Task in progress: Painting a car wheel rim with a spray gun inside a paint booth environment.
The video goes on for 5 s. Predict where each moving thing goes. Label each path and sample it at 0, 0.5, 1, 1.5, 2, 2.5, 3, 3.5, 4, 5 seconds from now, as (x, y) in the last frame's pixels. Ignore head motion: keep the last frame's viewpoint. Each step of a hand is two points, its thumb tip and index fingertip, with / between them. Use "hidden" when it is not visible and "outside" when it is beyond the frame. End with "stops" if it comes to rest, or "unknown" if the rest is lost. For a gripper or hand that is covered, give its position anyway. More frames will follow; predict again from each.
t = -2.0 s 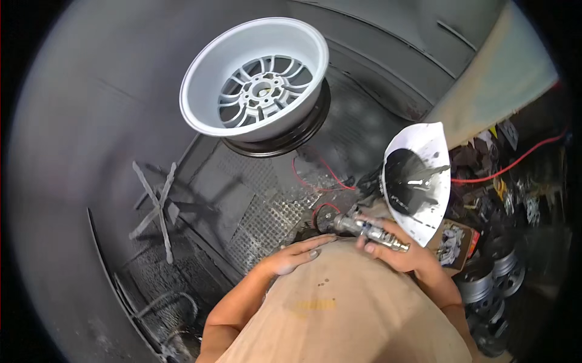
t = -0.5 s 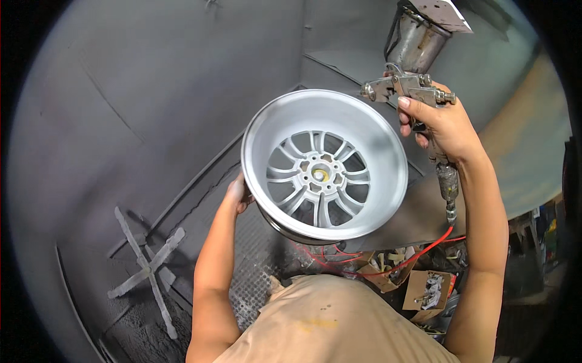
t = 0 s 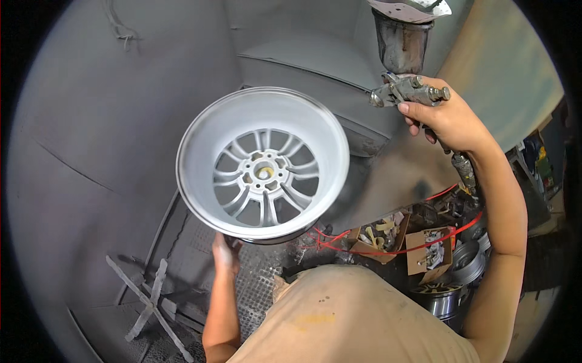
alloy car wheel rim: (263, 165) (256, 167) (254, 173) (253, 172) (250, 172) (252, 172) (271, 168) (270, 162) (276, 163) (281, 154)
metal spray gun with paint cup and paper filter: (406, 82) (425, 136) (370, 177) (286, 126) (291, 83) (347, 101) (341, 107) (371, 125) stops
left hand: (217, 228)/(229, 224) (236, 242)/(234, 233) (288, 256)/(288, 246) (291, 259)/(287, 246) (253, 250)/(249, 243) (226, 240)/(228, 232) (296, 259)/(295, 247) (269, 248)/(267, 238) (238, 233)/(245, 229) (263, 235)/(265, 229)
right hand: (401, 106)/(401, 104) (433, 173)/(415, 151) (382, 231)/(353, 194) (291, 173)/(271, 148) (283, 117)/(276, 111) (343, 142)/(327, 110) (340, 138)/(329, 130) (375, 151)/(365, 145) (376, 150)/(364, 136) (377, 146)/(364, 135)

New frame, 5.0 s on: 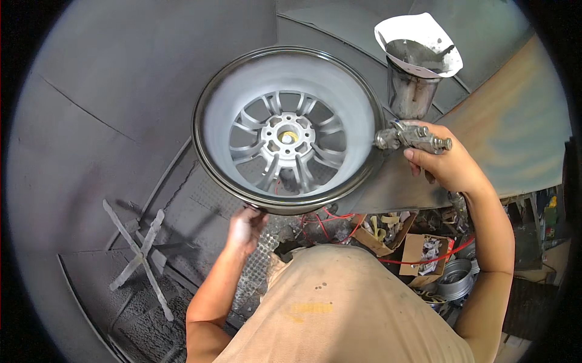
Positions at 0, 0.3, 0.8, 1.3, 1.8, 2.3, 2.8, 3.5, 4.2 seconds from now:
alloy car wheel rim: (287, 131) (285, 131) (288, 128) (284, 126) (280, 125) (279, 127) (275, 127) stops
metal spray gun with paint cup and paper filter: (412, 123) (403, 138) (398, 125) (351, 120) (328, 113) (320, 122) (296, 128) (310, 124) (309, 124)
left hand: (256, 210)/(260, 204) (304, 227)/(308, 217) (279, 218)/(277, 205) (268, 212)/(265, 202) (308, 223)/(310, 207) (252, 213)/(248, 201) (288, 230)/(286, 213) (263, 220)/(260, 209) (269, 227)/(267, 214)
right hand: (409, 154)/(396, 132) (401, 181)/(387, 156) (400, 173)/(384, 137) (355, 164)/(336, 137) (335, 159)/(312, 132) (322, 173)/(302, 136) (297, 186)/(277, 144) (314, 178)/(301, 149) (312, 177)/(298, 148)

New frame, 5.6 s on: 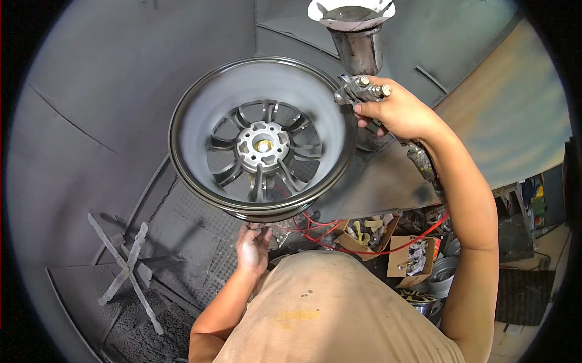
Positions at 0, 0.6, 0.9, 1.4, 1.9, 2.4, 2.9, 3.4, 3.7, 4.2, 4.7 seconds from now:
metal spray gun with paint cup and paper filter: (362, 79) (358, 88) (357, 91) (365, 92) (361, 93) (362, 93) (362, 92) (361, 95) (361, 92) (354, 133) (365, 140)
left hand: (258, 232)/(255, 216) (214, 217)/(217, 210) (243, 228)/(258, 219) (193, 210)/(208, 199) (239, 225)/(256, 219) (189, 207)/(204, 196) (233, 222)/(253, 216) (191, 202)/(206, 193) (204, 203)/(220, 199) (211, 200)/(223, 201) (215, 207)/(228, 209)
right hand: (355, 108)/(349, 101) (357, 118)/(351, 113) (354, 119)/(349, 116) (361, 121)/(356, 117) (357, 122)/(353, 118) (359, 124)/(354, 118) (354, 123)/(351, 119) (358, 126)/(356, 124) (355, 123)/(351, 118) (342, 163)/(333, 143) (350, 170)/(345, 146)

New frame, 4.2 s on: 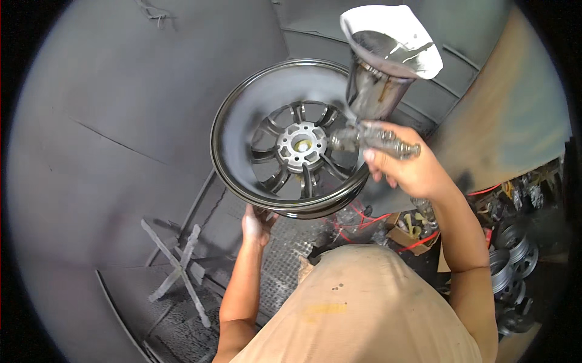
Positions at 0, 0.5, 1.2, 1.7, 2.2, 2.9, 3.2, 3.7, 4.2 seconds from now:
metal spray gun with paint cup and paper filter: (375, 121) (389, 128) (392, 152) (397, 154) (414, 112) (398, 127) (398, 123) (393, 128) (392, 131)
left hand: (251, 198)/(263, 199) (255, 205)/(268, 206) (253, 204)/(267, 204) (262, 209)/(275, 206) (301, 227)/(308, 228) (265, 216)/(272, 211) (270, 217)/(277, 214) (283, 221)/(285, 216) (315, 235)/(316, 225)
right hand: (365, 153)/(356, 133) (376, 159)/(370, 135) (385, 186)/(369, 157) (391, 188)/(374, 159) (401, 141)/(392, 115) (387, 159)/(376, 132) (382, 152)/(374, 124) (382, 161)/(370, 134) (378, 167)/(370, 141)

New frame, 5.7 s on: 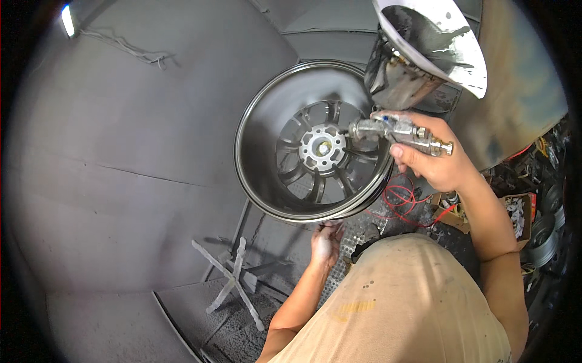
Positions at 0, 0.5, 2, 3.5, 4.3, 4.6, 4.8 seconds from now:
metal spray gun with paint cup and paper filter: (400, 113) (397, 129) (401, 122) (408, 122) (378, 135) (400, 83) (396, 130)
left hand: (333, 227)/(332, 221) (322, 224)/(323, 220) (331, 228)/(333, 221) (311, 221)/(310, 213) (364, 231)/(364, 216) (343, 229)/(345, 217) (308, 217)/(308, 211)
right hand: (392, 153)/(376, 125) (392, 169)/(374, 143) (400, 156)/(386, 131) (404, 158)/(391, 131) (384, 178)/(366, 151) (398, 125)/(387, 98) (404, 174)/(388, 142)

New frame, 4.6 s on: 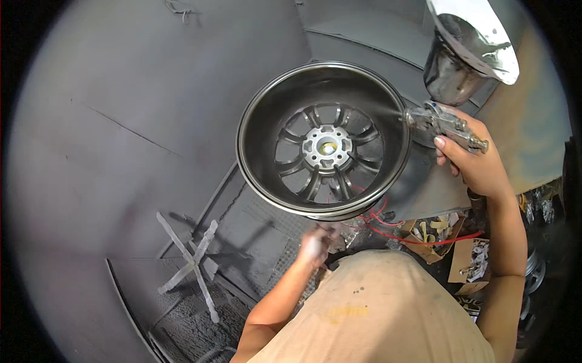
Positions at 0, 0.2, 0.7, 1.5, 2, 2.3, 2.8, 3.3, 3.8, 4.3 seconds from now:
alloy car wheel rim: (324, 142) (323, 142) (327, 144) (331, 142) (337, 143) (334, 141) (328, 138) (329, 137) (326, 142) (326, 142)
metal spray gun with paint cup and paper filter: (447, 107) (435, 146) (434, 169) (514, 126) (496, 190) (473, 102) (447, 138) (482, 111) (443, 196) (348, 284)
left hand: (327, 233)/(331, 222) (294, 214)/(294, 207) (352, 234)/(355, 221) (319, 224)/(321, 214) (381, 242)/(387, 227) (358, 232)/(360, 219) (344, 232)/(343, 218) (353, 238)/(358, 231) (405, 241)/(404, 232) (412, 290)/(404, 282)
right hand: (437, 143)/(428, 116) (435, 188)/(422, 155) (438, 220)/(415, 182) (503, 163)/(497, 131) (496, 250)/(480, 202) (466, 152)/(453, 108) (458, 186)/(439, 157) (469, 146)/(467, 110) (431, 227)/(426, 208) (368, 305)/(356, 291)

